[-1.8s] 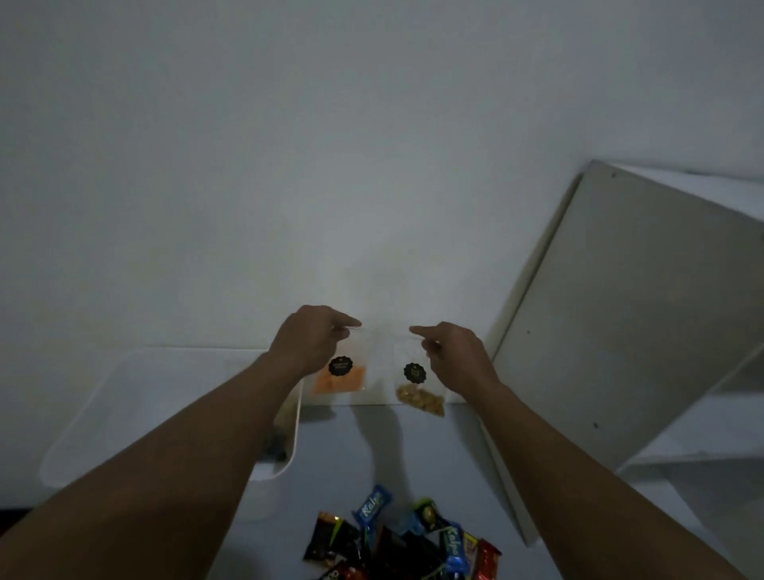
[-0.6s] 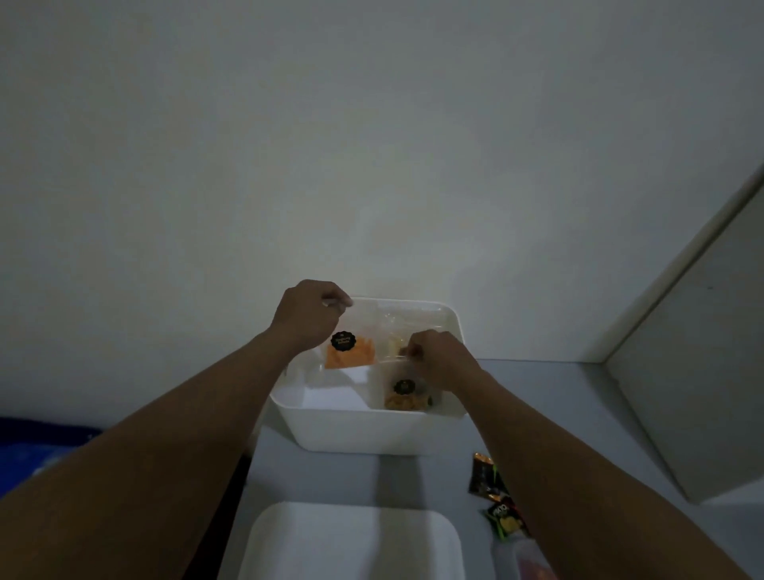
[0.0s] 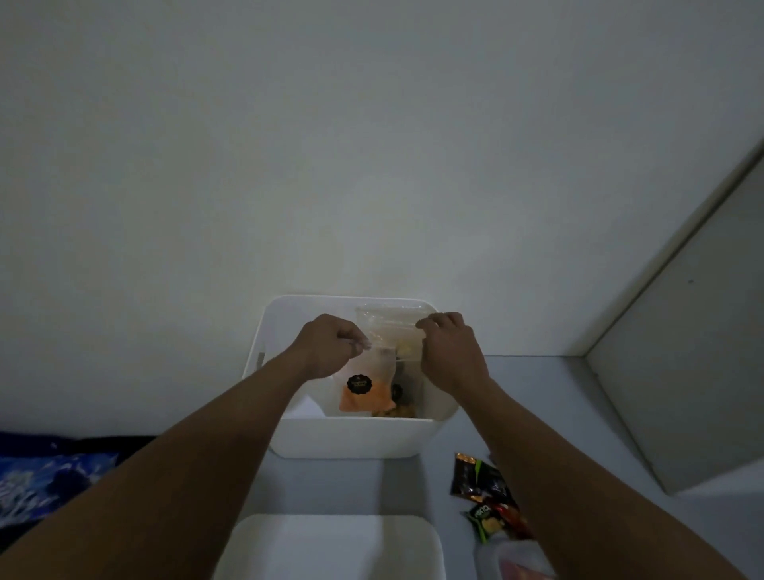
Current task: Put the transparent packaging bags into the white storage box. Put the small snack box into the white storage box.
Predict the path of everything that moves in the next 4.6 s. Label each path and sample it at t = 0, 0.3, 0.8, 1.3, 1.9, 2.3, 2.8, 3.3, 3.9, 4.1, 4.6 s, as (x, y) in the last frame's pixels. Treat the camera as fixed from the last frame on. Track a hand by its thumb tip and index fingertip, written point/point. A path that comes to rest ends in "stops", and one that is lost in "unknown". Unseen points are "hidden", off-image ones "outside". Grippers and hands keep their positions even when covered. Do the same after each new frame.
clear bag of orange snacks: (365, 383) (394, 394) (401, 402) (401, 399) (405, 394) stops
clear box with blue and red packets: (513, 562) (513, 562) (513, 562) (513, 562) (513, 562) (513, 562) outside outside (547, 529) (586, 552) outside
left hand: (359, 345)/(367, 346) (384, 369)/(392, 359) (393, 372)/(401, 365) (397, 369)/(389, 359) (420, 394)/(409, 381) (501, 486)/(471, 455) outside outside outside outside outside
right hand: (427, 348)/(421, 323) (441, 358)/(442, 323) (440, 357)/(444, 319) (436, 362)/(447, 331) (463, 390)/(465, 375) (523, 472)/(522, 426) outside outside outside outside outside

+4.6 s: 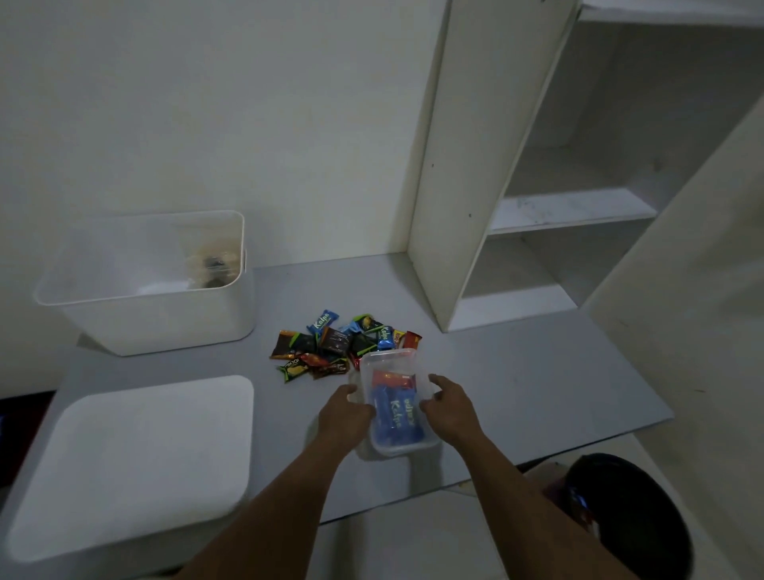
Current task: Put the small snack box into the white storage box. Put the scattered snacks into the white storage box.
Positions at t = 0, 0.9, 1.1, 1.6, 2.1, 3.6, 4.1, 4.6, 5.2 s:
clear box with blue and red packets: (396, 403) (325, 312) (260, 269) (131, 213) (135, 262) (150, 287) stops
clear box with light blue packets: (403, 450) (323, 359) (251, 316) (113, 248) (118, 289) hidden hidden hidden hidden
handful of dark and brown snack packets: (372, 337) (372, 337) (372, 337) (372, 337) (372, 337) (372, 337) (372, 337) (363, 334) (356, 338)
handful of black and red snack packets: (298, 348) (298, 348) (298, 348) (298, 348) (298, 348) (298, 348) (298, 348) (316, 349) (325, 360)
left hand: (376, 410)/(364, 391) (284, 310)/(267, 274) (202, 264)/(190, 228) (49, 191)/(47, 173) (80, 250)/(76, 226) (118, 232)/(107, 228) (247, 271)/(241, 258) (329, 332)/(317, 310) (323, 342)/(316, 345)
right hand: (424, 404)/(430, 379) (342, 313)/(353, 266) (268, 266)/(283, 218) (115, 197)/(135, 168) (126, 252)/(141, 222) (139, 234)/(156, 229) (292, 268)/(311, 249) (337, 331)/(346, 308) (339, 332)/(349, 329)

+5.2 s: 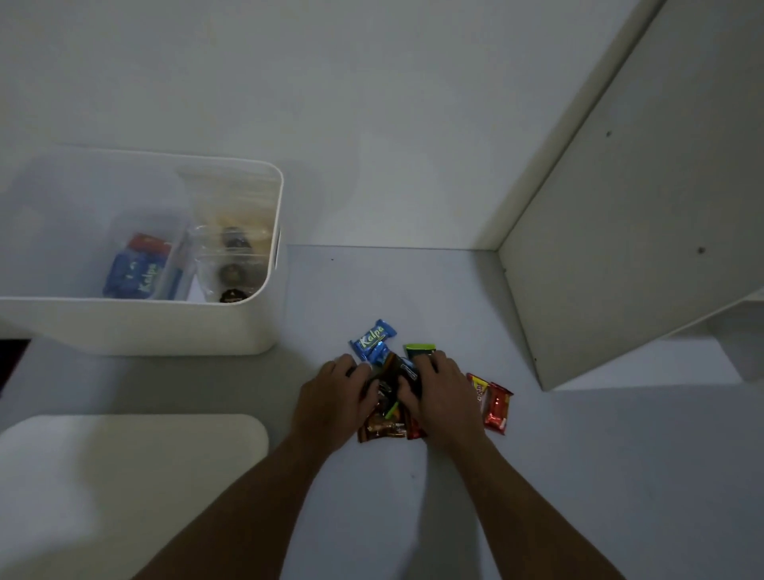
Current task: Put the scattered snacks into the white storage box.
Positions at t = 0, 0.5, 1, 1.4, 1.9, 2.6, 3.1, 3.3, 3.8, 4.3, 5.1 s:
handful of dark and brown snack packets: (418, 377) (421, 320) (246, 169) (174, 250) (220, 291) (220, 291) (220, 291) (220, 291) (220, 291) (220, 291) hidden
handful of black and red snack packets: (369, 393) (349, 352) (45, 170) outside (173, 245) hidden hidden hidden hidden hidden hidden
blue and green snack packets: (372, 338) (372, 338) (372, 338) (372, 338) (372, 338) (372, 338) (367, 339) (365, 346) (362, 361) (320, 269) (204, 188)
blue snack packets: (404, 362) (404, 362) (404, 362) hidden hidden hidden (395, 358) (390, 361) (393, 364) (380, 264) (186, 293)
left hand: (374, 385)/(363, 385) (344, 330)/(335, 339) (75, 150)/(74, 177) (5, 136)/(9, 161) (193, 217)/(206, 224) (341, 362)/(339, 343) (367, 364)/(370, 337) (361, 365)/(353, 337) (363, 368)/(340, 368) (303, 269)/(276, 263) (166, 167)/(153, 177)
right hand: (401, 376)/(412, 367) (417, 327)/(438, 326) (242, 181)/(281, 185) (150, 250)/(183, 237) (255, 221)/(261, 201) (381, 334)/(400, 305) (401, 365)/(406, 356) (383, 372)/(396, 350) (390, 372)/(406, 376) (374, 262)/(395, 286) (253, 246)/(266, 230)

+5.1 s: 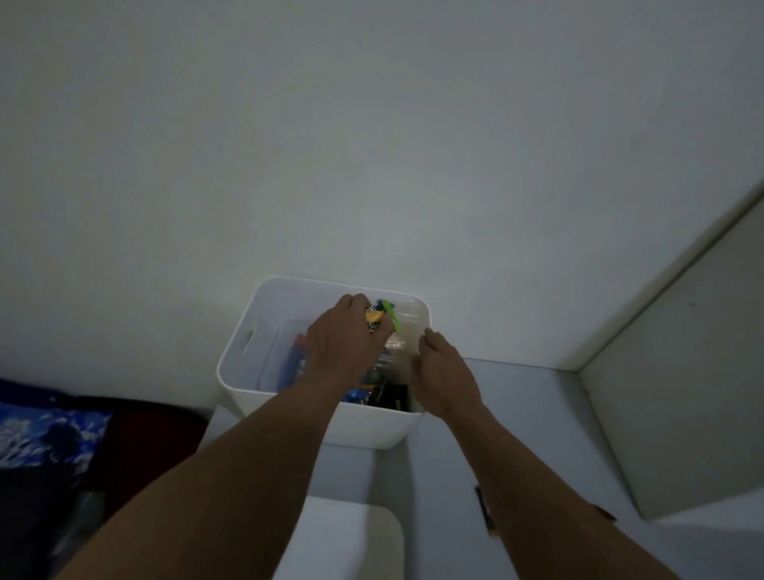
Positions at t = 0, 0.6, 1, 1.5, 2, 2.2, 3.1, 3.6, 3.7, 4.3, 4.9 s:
blue and green snack packets: (380, 316) (384, 382) stops
brown snack packets: (486, 509) (486, 509) (531, 514) (490, 523) (481, 481) (479, 436) (360, 336) hidden hidden hidden hidden
red and dark snack packets: outside outside (562, 576) (531, 551) (529, 523) (512, 484) (363, 368) stops
red and yellow snack bar: (585, 520) (585, 520) (585, 520) (540, 529) (545, 545) (547, 552) (547, 552) (547, 552) (547, 552) (565, 563) (522, 466)
left hand: (387, 312)/(366, 313) (463, 415)/(441, 412) (537, 527)/(531, 483) (499, 524)/(492, 520) (491, 492)/(487, 484) (489, 454)/(488, 446) (365, 337)/(364, 333) (424, 393)/(402, 367) (459, 417)/(441, 390) (550, 564)/(553, 538) (497, 473)/(501, 451)
right hand: (417, 364)/(420, 350) (487, 402)/(496, 379) (547, 547)/(560, 504) (536, 532)/(541, 525) (538, 488)/(555, 513) (529, 441)/(542, 469) (413, 330)/(412, 340) (446, 377)/(455, 362) (481, 400)/(488, 381) outside/(571, 570) (534, 478)/(532, 469)

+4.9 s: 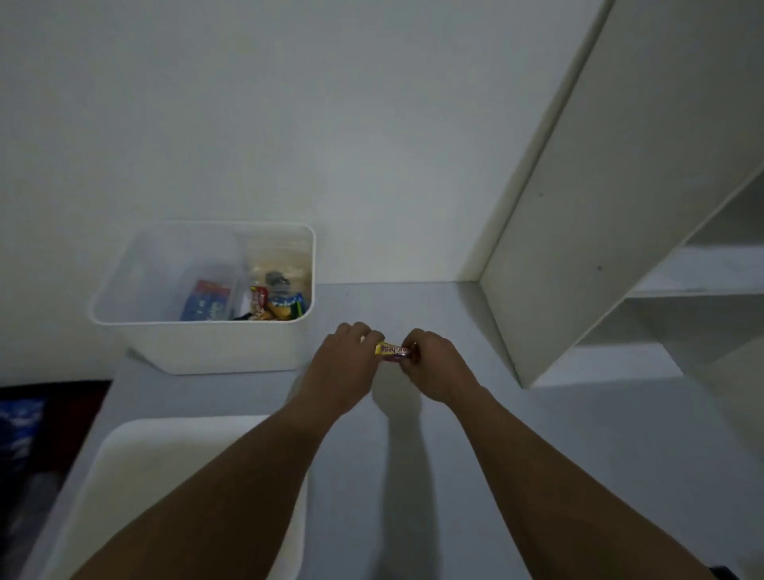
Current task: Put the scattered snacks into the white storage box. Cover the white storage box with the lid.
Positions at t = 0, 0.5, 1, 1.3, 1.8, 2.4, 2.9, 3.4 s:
red and yellow snack bar: (394, 352) (276, 301) (248, 313) hidden hidden hidden hidden hidden
white storage box lid: (179, 496) (179, 496) (179, 496) (179, 496) (169, 523) (77, 463) (157, 300) (207, 263)
left hand: (373, 361)/(377, 343) (234, 334)/(229, 322) (220, 343)/(213, 319) (156, 430)/(146, 398) (110, 515)/(77, 482) outside (76, 298)/(81, 302) (151, 259)/(119, 244)
right hand: (405, 359)/(406, 353) (286, 295)/(299, 286) (282, 314)/(308, 284) (267, 407)/(303, 366) (262, 512)/(305, 475) (254, 421)/(277, 401) (294, 298)/(285, 283) (298, 265)/(304, 261)

